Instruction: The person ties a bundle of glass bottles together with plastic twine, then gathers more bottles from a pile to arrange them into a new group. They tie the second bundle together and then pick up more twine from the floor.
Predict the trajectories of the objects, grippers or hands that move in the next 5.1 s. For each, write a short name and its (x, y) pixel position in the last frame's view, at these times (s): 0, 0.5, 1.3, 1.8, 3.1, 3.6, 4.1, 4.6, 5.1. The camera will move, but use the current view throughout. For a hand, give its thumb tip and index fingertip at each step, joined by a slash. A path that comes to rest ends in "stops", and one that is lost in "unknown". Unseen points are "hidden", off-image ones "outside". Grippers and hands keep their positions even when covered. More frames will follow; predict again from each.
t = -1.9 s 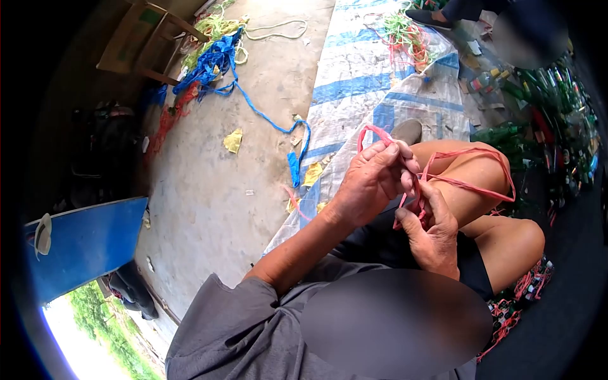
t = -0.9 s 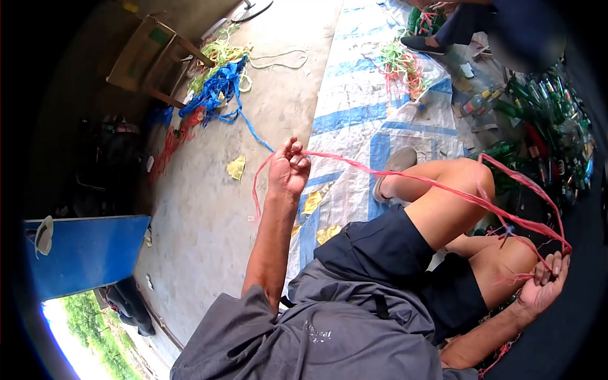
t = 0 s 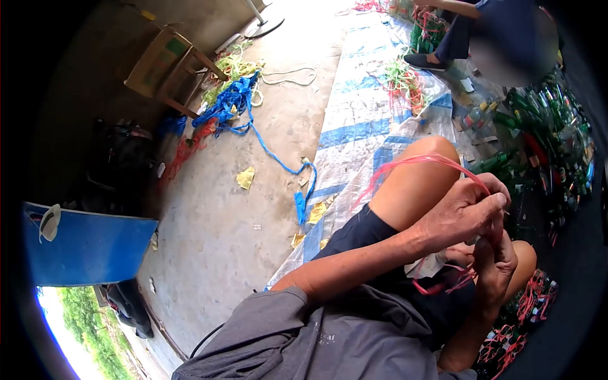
red plastic twine: (486, 204) (489, 179) (480, 160) (432, 114) (448, 140) (459, 117) (406, 60) (309, 36) (265, 14)
left hand: (504, 196)/(508, 207) (472, 140)/(478, 151) (494, 143)/(489, 157) (467, 95)/(472, 102) (456, 149)/(457, 154) (471, 143)/(467, 151) (430, 73)/(431, 84) (339, 40)/(350, 50) (276, 7)/(285, 11)
right hand: (482, 239)/(482, 233) (511, 204)/(507, 205) (491, 182)/(497, 158) (517, 197)/(529, 191) (496, 171)/(490, 175) (491, 207)/(488, 213) (442, 118)/(432, 113) (333, 43)/(331, 62) (362, 11)/(365, 21)

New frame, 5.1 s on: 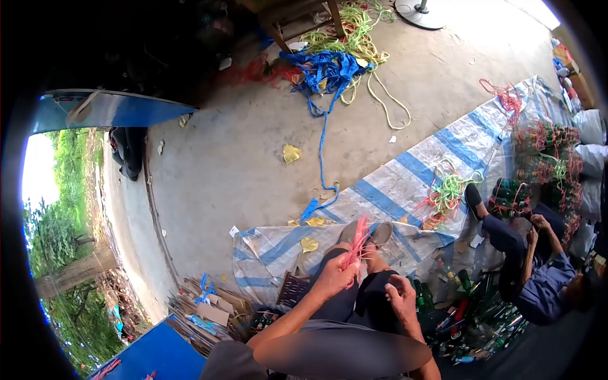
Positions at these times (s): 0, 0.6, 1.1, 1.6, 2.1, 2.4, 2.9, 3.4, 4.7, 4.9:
red plastic twine: (357, 245) (311, 224) (284, 188) (264, 133) (258, 108) (281, 99) (286, 100) stops
left hand: (358, 264)/(360, 264) (294, 216)/(292, 214) (265, 164)/(264, 161) (252, 94)/(252, 92) (239, 70)/(240, 62) (247, 69)/(247, 58) (324, 72)/(325, 69) (331, 49)/(332, 48) (361, 37)/(361, 38) (371, 58)/(372, 61)
right hand: (386, 286)/(390, 278) (425, 268)/(425, 267) (422, 245)/(422, 245) (451, 184)/(449, 188) (429, 166)/(428, 172) (424, 133)/(423, 136) unknown

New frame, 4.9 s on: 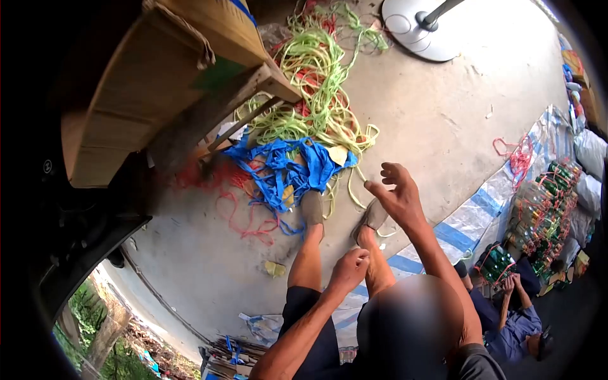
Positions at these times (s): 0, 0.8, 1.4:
left hand: (365, 258)/(366, 252) (378, 234)/(379, 231) (379, 228)/(379, 227)
right hand: (368, 183)/(382, 166) (324, 118)/(346, 108) (320, 116)/(325, 114)

